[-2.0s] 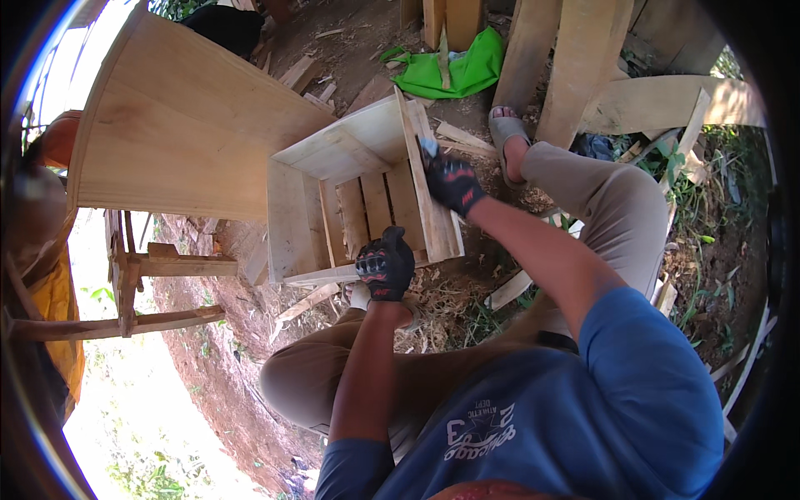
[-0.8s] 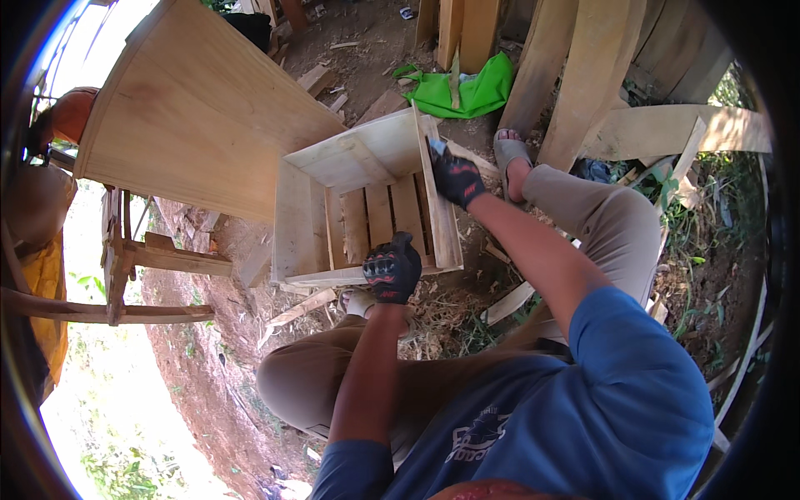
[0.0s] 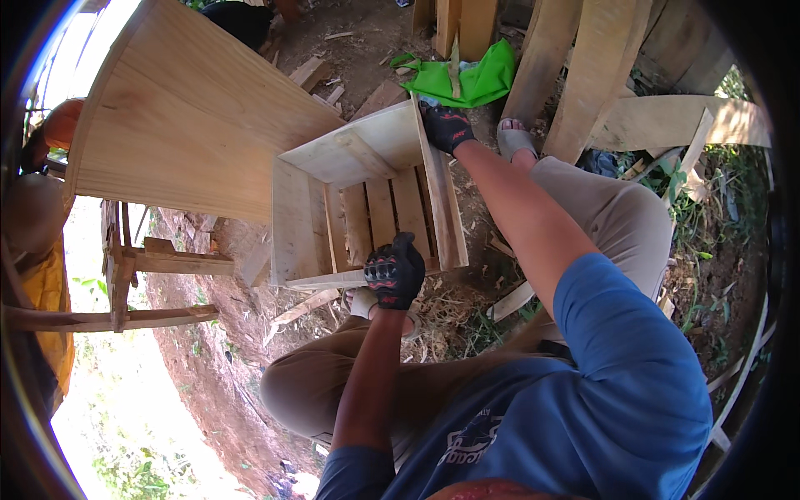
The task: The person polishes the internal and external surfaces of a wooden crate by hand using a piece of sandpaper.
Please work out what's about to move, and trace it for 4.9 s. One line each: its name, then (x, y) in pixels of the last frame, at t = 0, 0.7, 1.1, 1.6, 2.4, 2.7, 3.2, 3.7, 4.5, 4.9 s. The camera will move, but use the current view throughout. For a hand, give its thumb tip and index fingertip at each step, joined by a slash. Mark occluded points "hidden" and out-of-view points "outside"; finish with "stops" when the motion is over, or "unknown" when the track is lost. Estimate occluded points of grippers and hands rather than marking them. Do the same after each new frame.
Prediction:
piece of sandpaper: (428, 102) (447, 171) (422, 98) (452, 207) (442, 161) (447, 193) (430, 116) (449, 171) (441, 111) (442, 133)
right hand: (424, 110)/(427, 113) (448, 194)/(445, 185) (420, 109)/(420, 109) (456, 235)/(445, 215) (443, 187)/(433, 161) (450, 221)/(443, 204) (429, 135)/(420, 118) (447, 196)/(440, 178) (437, 132)/(434, 121) (440, 160)/(437, 146)

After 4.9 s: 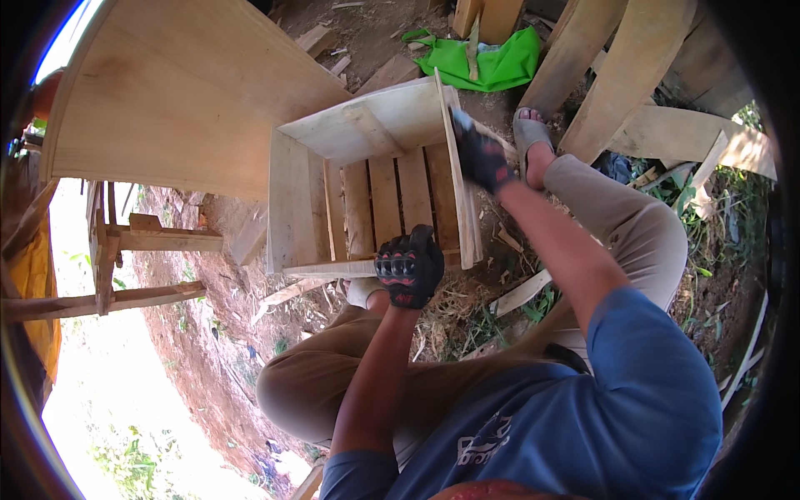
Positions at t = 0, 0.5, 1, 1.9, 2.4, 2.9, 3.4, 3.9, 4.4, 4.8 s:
wooden crate: (371, 182) (361, 191) (363, 193) (367, 193) (360, 198) (366, 187) (361, 194) (357, 193) (359, 197) (358, 201)
piece of sandpaper: (460, 119) (467, 167) (475, 214) (467, 141) (463, 176) (454, 98) (467, 176) (460, 134) (455, 89) (474, 183)
right hand: (457, 147)/(453, 131) (464, 194)/(457, 174) (475, 233)/(459, 209) (461, 166)/(461, 163) (466, 209)/(459, 190) (450, 108)/(452, 109) (465, 206)/(457, 185) (462, 163)/(451, 141) (447, 111)/(444, 97) (475, 213)/(465, 189)

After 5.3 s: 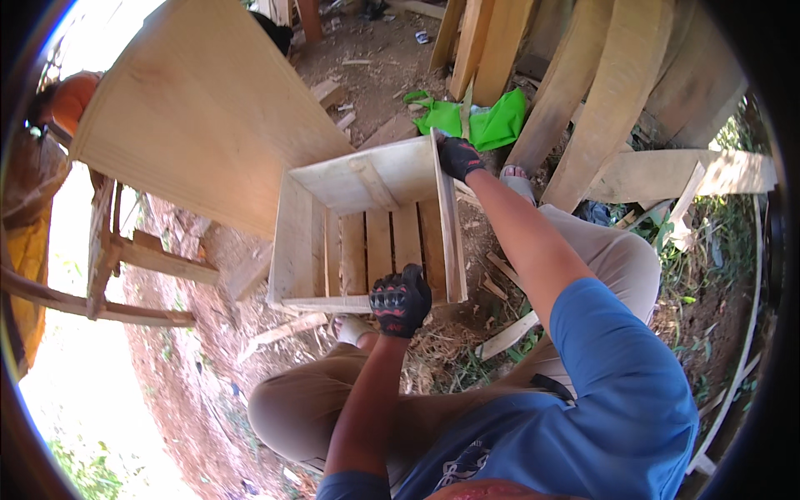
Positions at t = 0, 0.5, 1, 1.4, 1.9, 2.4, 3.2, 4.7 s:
wooden crate: (366, 227) (380, 237) (398, 239) (381, 241) (402, 230) (382, 238) (390, 230) (388, 231)
piece of sandpaper: (440, 136) (453, 254) (486, 253) (442, 227) (454, 150) (446, 262) (445, 176) (437, 147)
left hand: (417, 278)/(418, 273) (409, 270)/(409, 265) (409, 262)/(403, 259) (401, 271)/(401, 268) (418, 273)/(421, 267) (399, 271)/(399, 265) (405, 277)/(406, 272) (406, 276)/(407, 271)
right hand: (438, 142)/(437, 141) (446, 274)/(444, 268) (487, 256)/(480, 258) (435, 236)/(432, 220) (445, 153)/(448, 155) (445, 283)/(441, 275) (439, 185)/(436, 182) (430, 153)/(430, 153)

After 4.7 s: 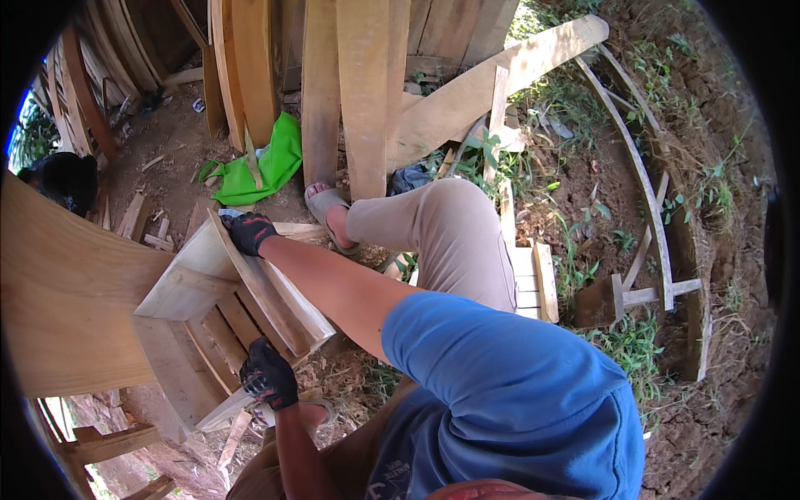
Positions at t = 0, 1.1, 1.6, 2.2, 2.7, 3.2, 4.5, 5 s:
wooden crate: (225, 319) (226, 320) (225, 318) (222, 325) (211, 328) (210, 324) (210, 326) (212, 333)
piece of sandpaper: (229, 215) (235, 224) (241, 213) (300, 288) (239, 221) (255, 230) (237, 206) (304, 305)
right hand: (224, 225)/(228, 224) (234, 241)/(233, 236) (236, 228)/(237, 216) (311, 310)/(307, 304) (238, 232)/(241, 228) (260, 254)/(254, 244) (240, 225)/(241, 222) (318, 325)/(306, 315)

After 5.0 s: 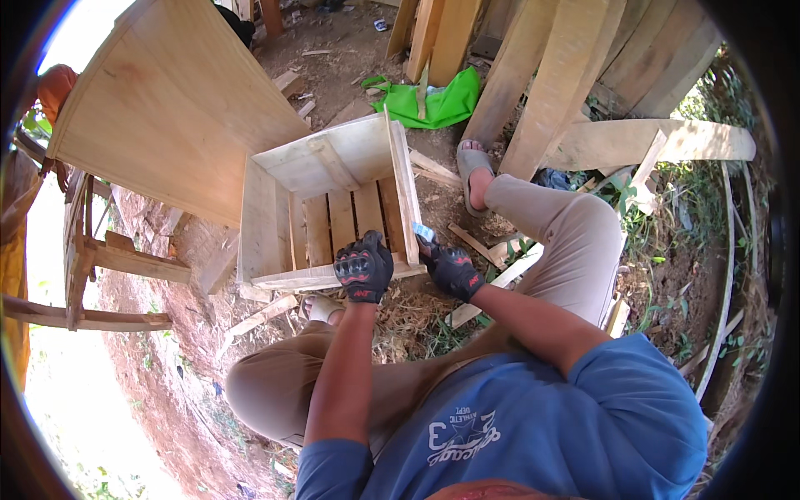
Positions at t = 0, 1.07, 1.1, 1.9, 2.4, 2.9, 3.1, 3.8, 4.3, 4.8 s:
wooden crate: (330, 207) (331, 209) (329, 209) (330, 212) (335, 209) (339, 210) (342, 209) (342, 208) (346, 204) (336, 210)
piece of sandpaper: (424, 232) (418, 193) (418, 203) (429, 256) (432, 248) (450, 212) (429, 161) (425, 262) (422, 202) (450, 151)
right hand: (426, 255)/(419, 242) (415, 212)/(413, 205) (417, 223)/(415, 215) (433, 280)/(422, 260) (431, 269)/(427, 258) (438, 226)/(442, 226) (429, 177)/(433, 179) (429, 259)/(426, 254) (427, 224)/(430, 222) (443, 193)/(445, 184)

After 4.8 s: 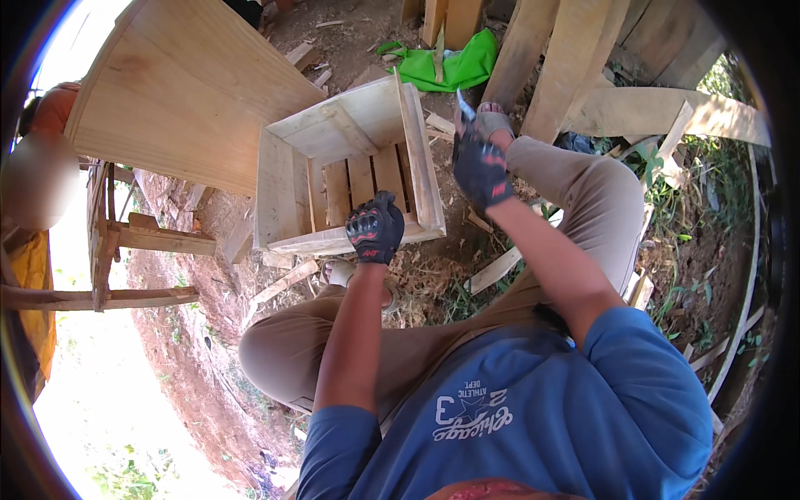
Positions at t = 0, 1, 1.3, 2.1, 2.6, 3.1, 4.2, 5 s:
piece of sandpaper: (464, 110) (452, 90) (438, 120) (435, 66) (425, 98) (426, 108) (420, 115) (417, 96)
right hand: (458, 153)/(460, 144) (444, 133)/(447, 133) (445, 152)/(444, 147) (436, 94)/(436, 78) (425, 117)/(416, 104) (441, 120)/(435, 111) (431, 131)/(414, 109) (418, 111)/(411, 101)

